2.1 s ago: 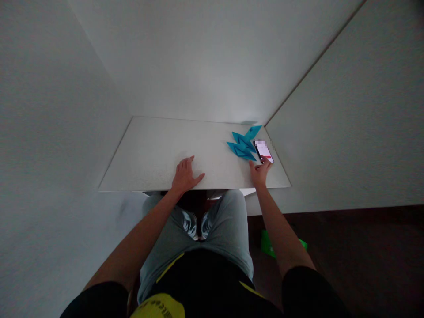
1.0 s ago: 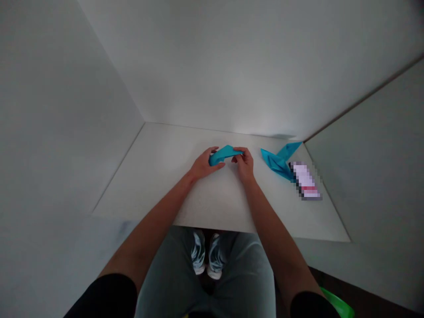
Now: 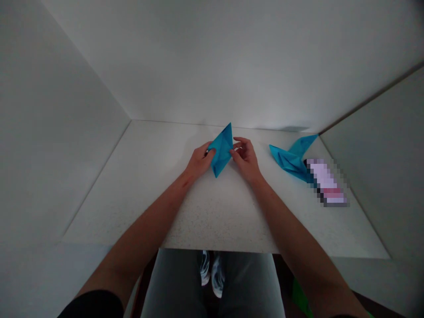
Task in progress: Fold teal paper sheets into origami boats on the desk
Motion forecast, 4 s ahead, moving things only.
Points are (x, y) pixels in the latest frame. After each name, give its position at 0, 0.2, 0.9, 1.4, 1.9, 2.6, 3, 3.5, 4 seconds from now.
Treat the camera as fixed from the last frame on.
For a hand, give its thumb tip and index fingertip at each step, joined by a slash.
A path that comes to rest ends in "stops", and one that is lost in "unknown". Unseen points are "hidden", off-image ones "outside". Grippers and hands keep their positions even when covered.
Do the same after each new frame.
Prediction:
teal origami paper boat: (222, 149) (223, 150) (227, 151) (225, 147) (228, 149) (227, 155) (223, 157) (225, 159) (216, 151)
left hand: (215, 149)/(218, 148) (214, 147)/(220, 143) (221, 154)/(220, 135) (211, 144)/(212, 135) (213, 150)/(213, 137) (217, 152)/(225, 155) (223, 154)/(223, 145) (223, 150)/(219, 151) (182, 133)/(186, 139)
right hand: (230, 150)/(234, 140) (231, 150)/(234, 148) (237, 146)/(232, 154) (240, 151)/(240, 162) (254, 141)/(250, 149) (237, 148)/(238, 154) (227, 153)/(226, 152) (231, 148)/(229, 152) (240, 143)/(238, 145)

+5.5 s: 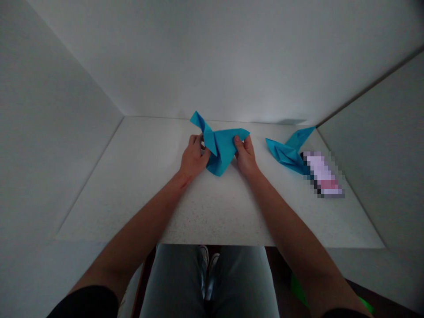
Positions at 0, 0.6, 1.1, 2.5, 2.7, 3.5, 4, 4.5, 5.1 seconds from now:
teal origami paper boat: (220, 147) (218, 146) (227, 134) (207, 166) (209, 168) (151, 169) (130, 167) (130, 171) (130, 171)
teal origami paper boat: (286, 155) (286, 155) (286, 155) (286, 155) (286, 155) (286, 155) (286, 155) (289, 160) (201, 135)
left hand: (209, 146)/(208, 141) (201, 135)/(205, 139) (203, 131)/(203, 143) (176, 128)/(172, 124) (206, 143)/(195, 132) (166, 160)/(166, 149) (175, 153)/(173, 130) (289, 145)/(289, 147) (205, 133)/(205, 138)
right hand: (235, 136)/(231, 135) (237, 136)/(231, 135) (262, 127)/(251, 119) (252, 129)/(251, 136) (234, 140)/(235, 145) (230, 143)/(231, 148) (229, 142)/(229, 146) (223, 144)/(226, 148) (241, 135)/(231, 139)

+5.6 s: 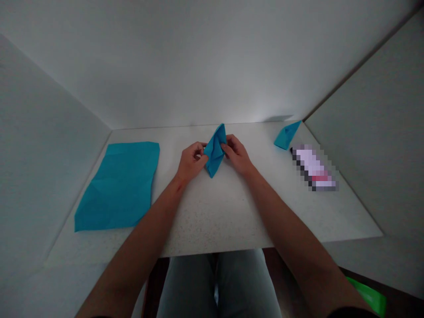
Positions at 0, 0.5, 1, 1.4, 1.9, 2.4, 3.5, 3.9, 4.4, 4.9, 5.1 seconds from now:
teal origami paper boat: (215, 150) (215, 155) (216, 149) (211, 138) (217, 138) (220, 140) (206, 154) (206, 158) (209, 146) (207, 143) (210, 147)
left hand: (207, 157)/(201, 157) (211, 149)/(211, 137) (211, 148)/(203, 133) (194, 138)/(187, 131) (198, 145)/(198, 135) (215, 155)/(210, 139) (194, 142)/(192, 144) (202, 144)/(196, 141) (180, 133)/(181, 140) (180, 134)/(183, 140) (183, 134)/(186, 138)
right hand: (220, 145)/(220, 144) (219, 146)/(223, 146) (224, 141)/(221, 145) (225, 143)/(225, 152) (237, 136)/(234, 143) (225, 138)/(225, 139) (218, 154)/(212, 151) (217, 159)/(212, 154) (223, 141)/(222, 142) (224, 142)/(223, 141) (224, 140)/(226, 140)

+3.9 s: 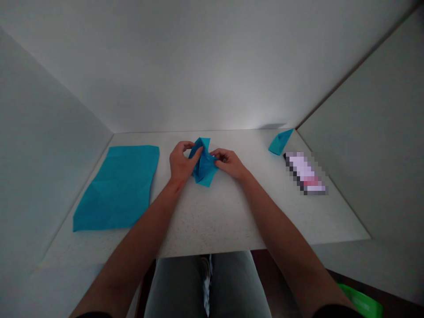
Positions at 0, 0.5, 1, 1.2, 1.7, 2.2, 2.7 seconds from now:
teal origami paper boat: (204, 162) (207, 151) (205, 147) (208, 152) (210, 144) (211, 139) (195, 147)
left hand: (200, 148)/(194, 146) (179, 138)/(180, 144) (180, 139)/(182, 145) (182, 139)/(185, 143) (194, 144)/(195, 144) (185, 139)/(190, 141) (152, 140)/(152, 152)
right hand: (214, 162)/(209, 158) (220, 146)/(220, 146) (220, 147)/(220, 145) (221, 145)/(223, 145) (226, 141)/(228, 141) (239, 135)/(231, 135) (236, 138)/(236, 140)

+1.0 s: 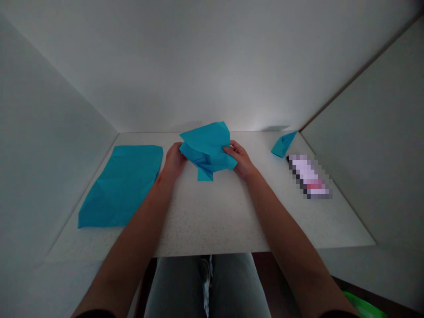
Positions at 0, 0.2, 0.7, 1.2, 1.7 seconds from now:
teal origami paper boat: (208, 148) (211, 153) (213, 145) (213, 140) (198, 148)
left hand: (183, 139)/(185, 145) (186, 140)/(188, 143) (197, 144)/(198, 145) (188, 139)/(193, 142) (156, 140)/(156, 152)
right hand: (223, 148)/(222, 147) (224, 146)/(226, 146) (229, 142)/(230, 142) (242, 137)/(233, 136) (238, 139)/(239, 141)

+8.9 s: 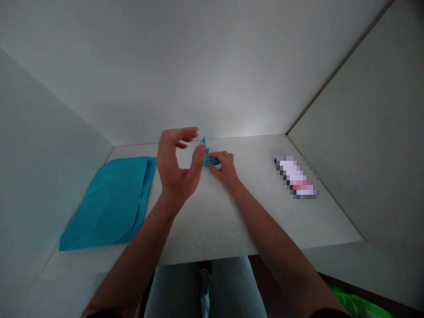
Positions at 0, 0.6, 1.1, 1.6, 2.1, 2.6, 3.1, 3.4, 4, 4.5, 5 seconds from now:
teal origami paper boat: hidden (192, 162) (204, 172) (201, 166) (202, 161) (206, 160) (206, 160) (209, 163) (198, 166) (203, 160) (204, 163)
left hand: (199, 152)/(190, 139) (183, 156)/(182, 148) (205, 169)/(204, 155) (198, 161)/(191, 149) (204, 168)/(195, 151) (209, 175)/(198, 156) (189, 153)/(205, 161) (195, 158)/(203, 163) (185, 151)/(201, 158) (186, 152)/(192, 158) (189, 153)/(195, 157)

